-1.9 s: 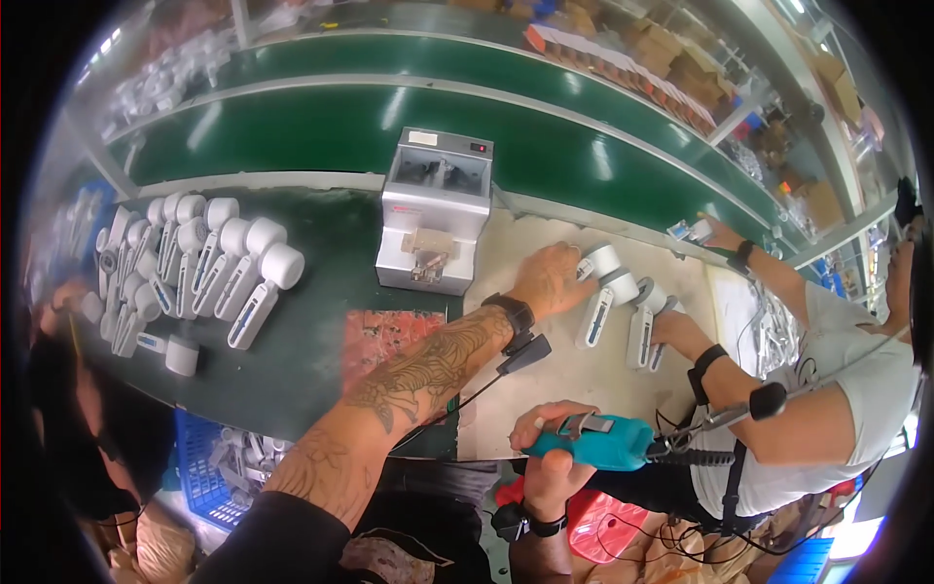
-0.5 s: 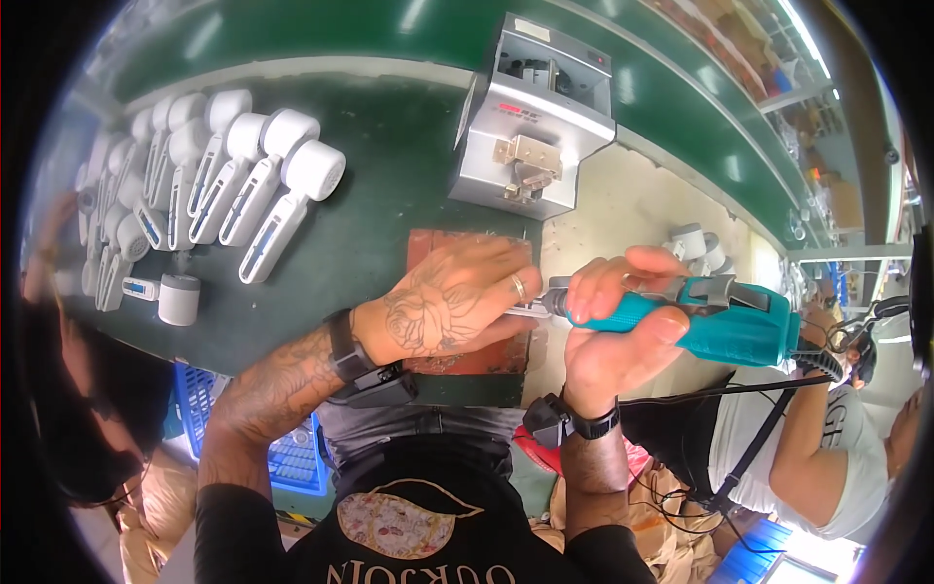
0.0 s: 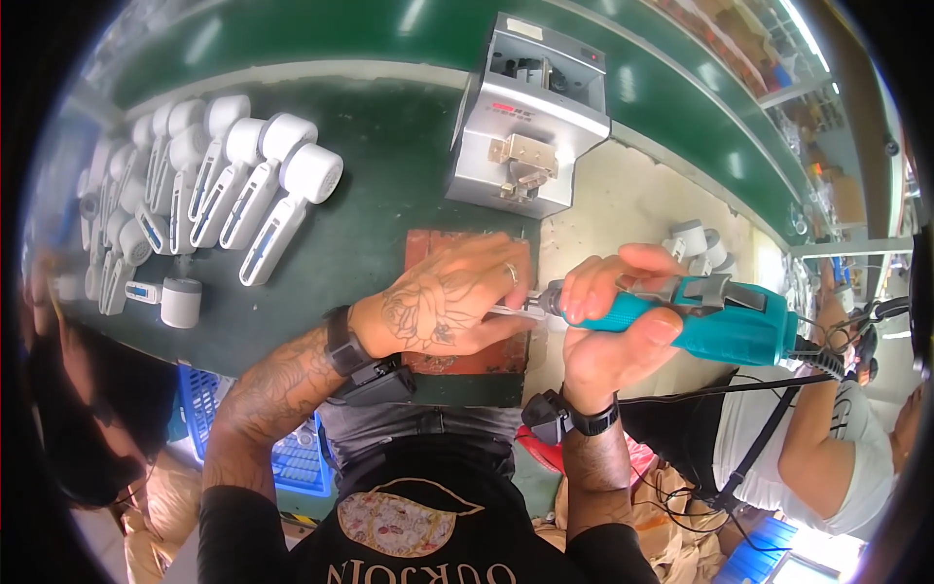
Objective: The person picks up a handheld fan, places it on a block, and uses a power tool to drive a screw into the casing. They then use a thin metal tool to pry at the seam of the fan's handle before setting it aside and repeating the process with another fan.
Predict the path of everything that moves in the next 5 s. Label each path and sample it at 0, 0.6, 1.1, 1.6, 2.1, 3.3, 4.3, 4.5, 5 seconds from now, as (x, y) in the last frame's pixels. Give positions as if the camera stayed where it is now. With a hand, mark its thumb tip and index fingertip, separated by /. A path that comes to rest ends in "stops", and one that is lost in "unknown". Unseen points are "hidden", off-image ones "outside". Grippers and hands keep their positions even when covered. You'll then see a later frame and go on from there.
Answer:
teal electric screwdriver: (683, 318) (710, 216) (638, 122) (678, 228) (654, 226) (680, 280) (672, 264) (670, 258) (706, 331)
white handheld fan: (522, 308) (523, 289) (513, 285) (517, 281) (513, 282) (515, 279) (517, 274) (507, 281) (169, 224)
left hand: (521, 321)/(508, 296) (515, 304)/(516, 265) (514, 309)/(514, 265) (517, 305)/(518, 260) (517, 304)/(516, 261) (506, 294)/(522, 256) (506, 289)/(516, 252) (500, 305)/(516, 269) (178, 252)/(170, 224)
right hand: (686, 338)/(625, 240) (728, 202)/(652, 153) (593, 103)/(562, 110) (660, 219)/(612, 192) (621, 216)/(589, 222) (675, 281)/(616, 227) (609, 255)/(584, 244) (646, 267)/(612, 236) (727, 321)/(696, 294)

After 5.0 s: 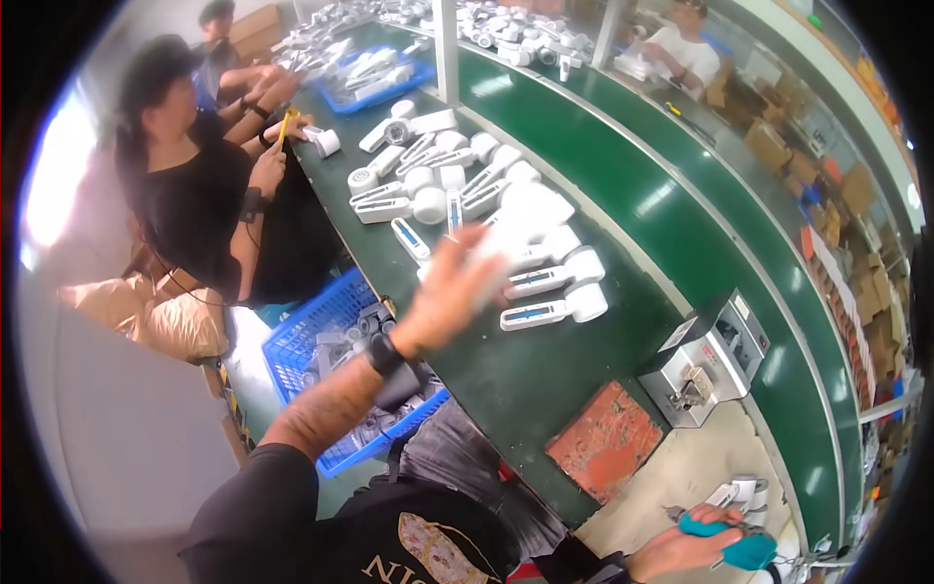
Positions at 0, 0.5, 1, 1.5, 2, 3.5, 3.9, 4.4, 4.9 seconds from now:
teal electric screwdriver: (727, 540) (707, 525) (691, 533) (692, 544) (714, 512) (692, 535) (689, 514) (695, 530) outside
left hand: (499, 263)/(498, 239) (490, 198)/(492, 180) (641, 345)/(652, 346) (640, 358)/(640, 362) (641, 372)/(626, 375) (643, 362)/(626, 374) (638, 359)/(620, 369) (641, 355)/(631, 361) (715, 553)/(752, 527)
right hand: (743, 535)/(734, 516) (711, 510)/(706, 499) (695, 512)/(694, 506) (694, 521)/(695, 515) (712, 506)/(713, 484) (681, 525)/(696, 513) (669, 503)/(681, 495) (672, 510)/(687, 504) (675, 580)/(696, 565)

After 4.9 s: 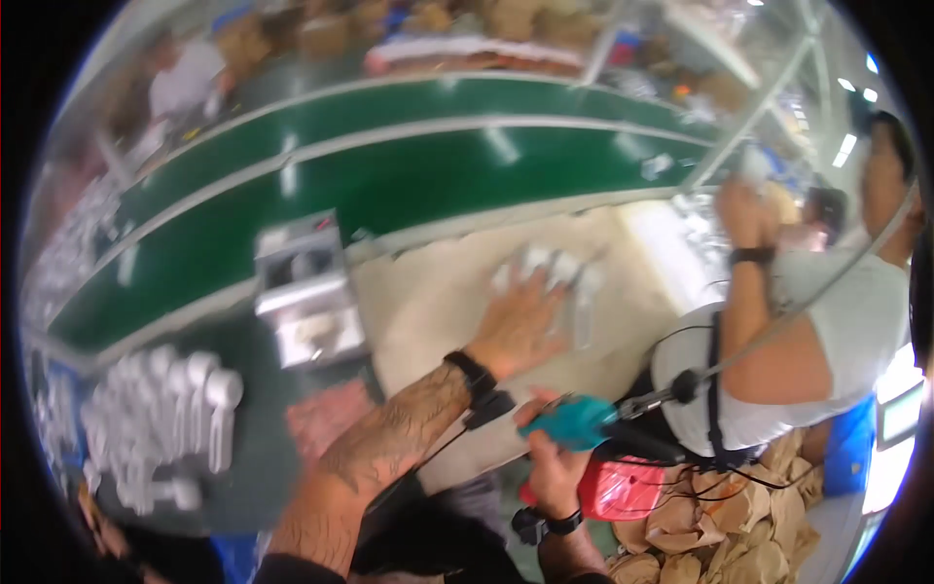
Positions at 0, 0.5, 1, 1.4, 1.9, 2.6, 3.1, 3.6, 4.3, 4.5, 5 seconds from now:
teal electric screwdriver: (572, 423) (582, 421) (545, 407) (527, 409) (469, 407) (446, 409) (347, 401) (336, 403) (342, 418) (344, 412) (353, 407)
white handheld fan: (484, 302) (477, 302) (422, 336) (422, 360) (394, 394) (379, 413) (385, 417) stops
white handheld fan: (522, 291) (511, 296) (455, 315) stops
white handheld fan: (546, 296) (542, 298) (484, 318) (485, 328) stops
left hand: (559, 335)/(555, 282) (523, 319)/(531, 293) (441, 348)/(411, 313) (427, 374)/(396, 356) (371, 415)/(356, 394) (356, 436)/(344, 411) (364, 435)/(351, 410) (362, 436)/(348, 405) (364, 432)/(343, 418) stops
right hand: (527, 434)/(532, 395) (552, 429)/(557, 385) (511, 427)/(514, 374) (491, 427)/(495, 379) (432, 423)/(442, 373) (456, 419)/(420, 354) (341, 422)/(327, 360) (322, 427)/(319, 369) (331, 443)/(326, 370) (333, 434)/(328, 366) (334, 433)/(328, 361)

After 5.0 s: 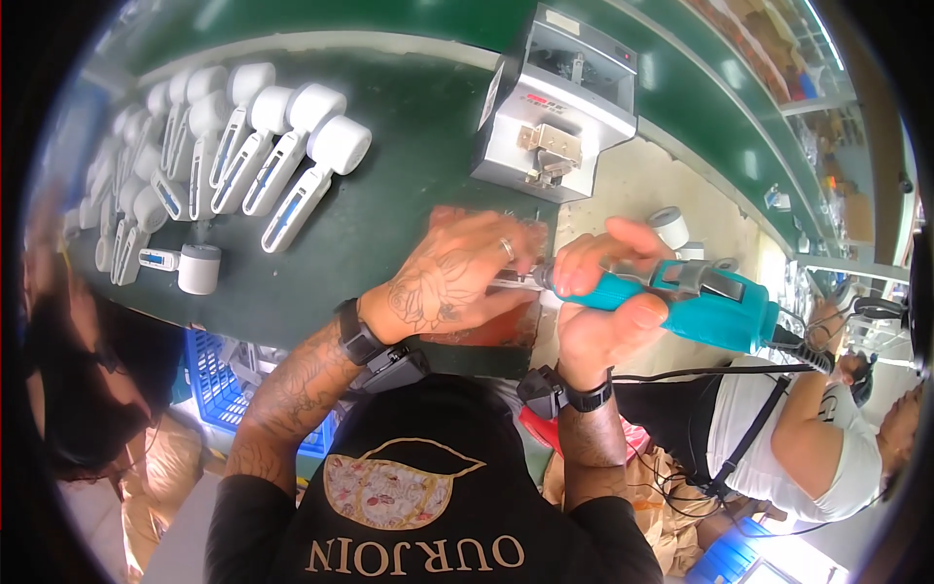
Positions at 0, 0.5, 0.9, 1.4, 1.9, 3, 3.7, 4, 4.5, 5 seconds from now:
teal electric screwdriver: (671, 302) (715, 254) (666, 128) (687, 232) (666, 226) (688, 262) (665, 272) (693, 327) (688, 366) (668, 361)
white handheld fan: (520, 282) (530, 268) (533, 261) (536, 260) (533, 258) (535, 254) (534, 256) (537, 287) (423, 224) (250, 158)
left hand: (522, 293)/(519, 268) (526, 281)/(534, 244) (527, 279)/(545, 239) (532, 280)/(539, 238) (531, 280)/(536, 237) (527, 266)/(540, 232) (531, 266)/(541, 234) (519, 299)/(533, 258) (412, 251)/(410, 218) (140, 189)/(125, 170)
right hand: (663, 328)/(614, 213) (734, 269)/(662, 192) (639, 105)/(603, 102) (666, 220)/(622, 178) (645, 220)/(609, 208) (674, 242)/(636, 209) (635, 268)/(610, 247) (691, 330)/(635, 280) (700, 383)/(652, 322) (661, 373)/(620, 315)

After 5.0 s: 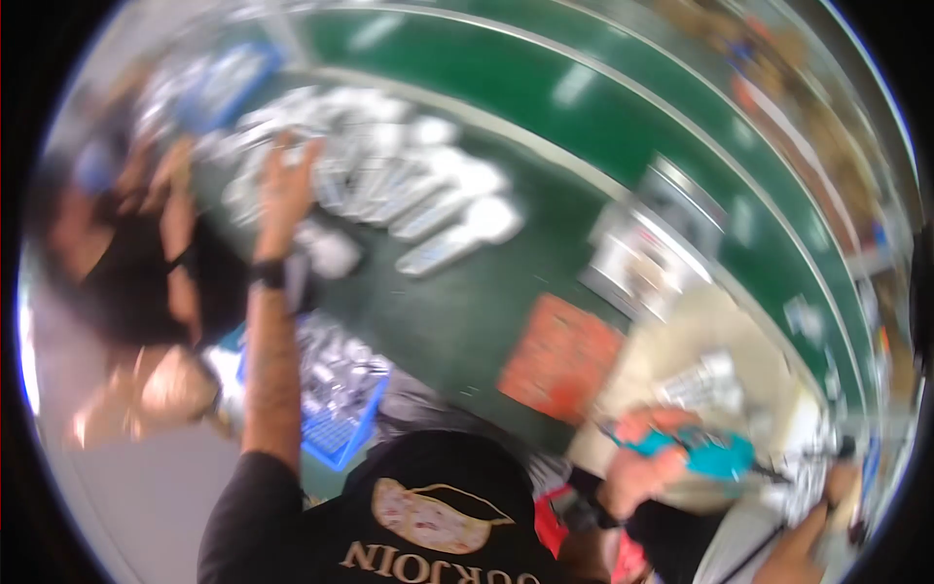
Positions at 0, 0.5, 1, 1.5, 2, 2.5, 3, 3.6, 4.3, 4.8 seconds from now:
teal electric screwdriver: (689, 450) (682, 495) (702, 468) (743, 352) (712, 273) (713, 353) (707, 335) (716, 282) (703, 379) (711, 381)
white handheld fan: (418, 187) (333, 119) stops
white handheld fan: (698, 377) (705, 371) (671, 375) (604, 369) (602, 356) (602, 361) (605, 356) (604, 358) (603, 359) (611, 369)
left hand: (303, 163)/(298, 139) (692, 394)/(691, 362) (656, 384)/(663, 366) (598, 369)/(615, 347) (597, 374)/(614, 344) (595, 377)/(612, 344) (599, 373)/(610, 342) (589, 367)/(613, 342) (591, 364)/(614, 341) (592, 377)/(611, 356)
right hand: (682, 453)/(660, 411) (658, 504)/(650, 449) (685, 475)/(678, 425) (741, 345)/(711, 307) (693, 260)/(674, 256) (694, 341)/(675, 321) (686, 324)/(667, 316) (700, 268)/(679, 263) (680, 366)/(665, 350) (702, 368)/(680, 351)

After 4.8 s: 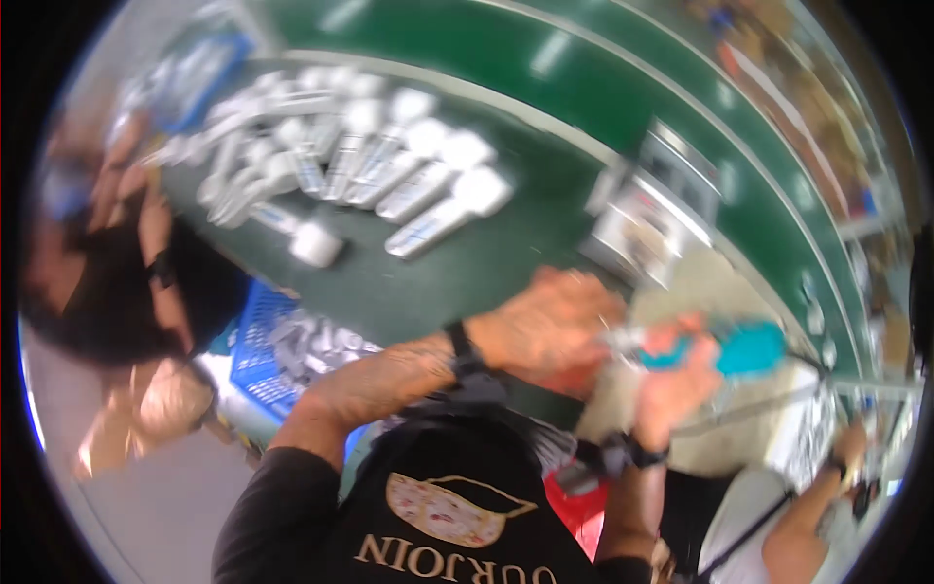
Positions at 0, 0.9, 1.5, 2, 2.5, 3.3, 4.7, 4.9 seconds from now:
teal electric screwdriver: (718, 350) (722, 441) (706, 466) (714, 414) (720, 388) (716, 378) (728, 329) (719, 327)
white handheld fan: (702, 351) (702, 351) (689, 338) (645, 352) (599, 350) (599, 345) (603, 335) (601, 337)
left hand: (596, 350)/(614, 328) (205, 119)/(202, 114) (678, 359)/(688, 333) (631, 362)/(648, 343) (586, 360)/(602, 331) (593, 357)/(600, 335) (595, 353)/(614, 313) (596, 352)/(607, 323)
right hand: (708, 338)/(685, 321) (728, 448)/(698, 407) (688, 472)/(679, 427) (697, 404)/(691, 376) (723, 399)/(691, 335) (706, 380)/(685, 320) (709, 312)/(687, 289) (699, 313)/(679, 292)

